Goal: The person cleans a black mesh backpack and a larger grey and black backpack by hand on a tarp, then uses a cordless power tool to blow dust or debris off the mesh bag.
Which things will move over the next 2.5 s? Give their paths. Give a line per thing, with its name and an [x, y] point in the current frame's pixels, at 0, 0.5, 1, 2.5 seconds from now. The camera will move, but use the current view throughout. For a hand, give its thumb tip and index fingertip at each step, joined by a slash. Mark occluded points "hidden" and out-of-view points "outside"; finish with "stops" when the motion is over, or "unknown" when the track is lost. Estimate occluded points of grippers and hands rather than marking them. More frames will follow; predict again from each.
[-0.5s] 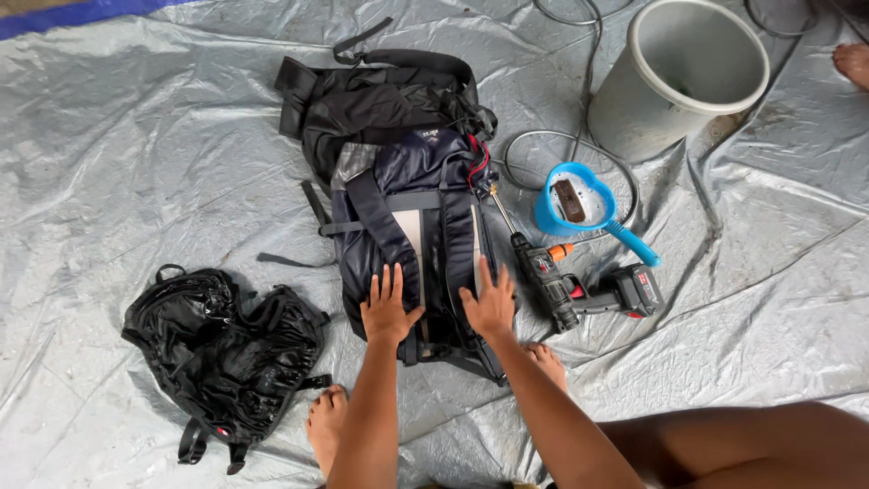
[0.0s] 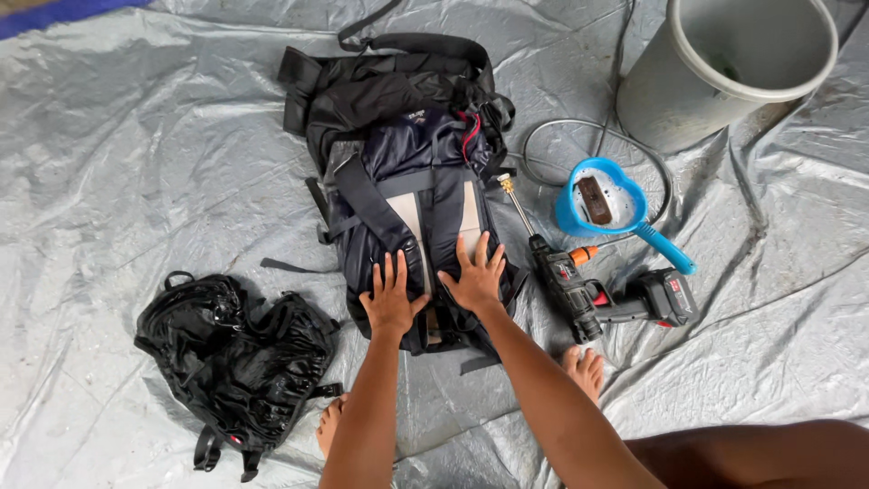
left hand: [427, 295]/[402, 253] [445, 331]/[411, 268] [430, 310]/[407, 250] [522, 307]/[546, 258]
right hand: [438, 274]/[461, 236] [449, 282]/[445, 248] [444, 281]/[433, 238] [534, 286]/[544, 249]

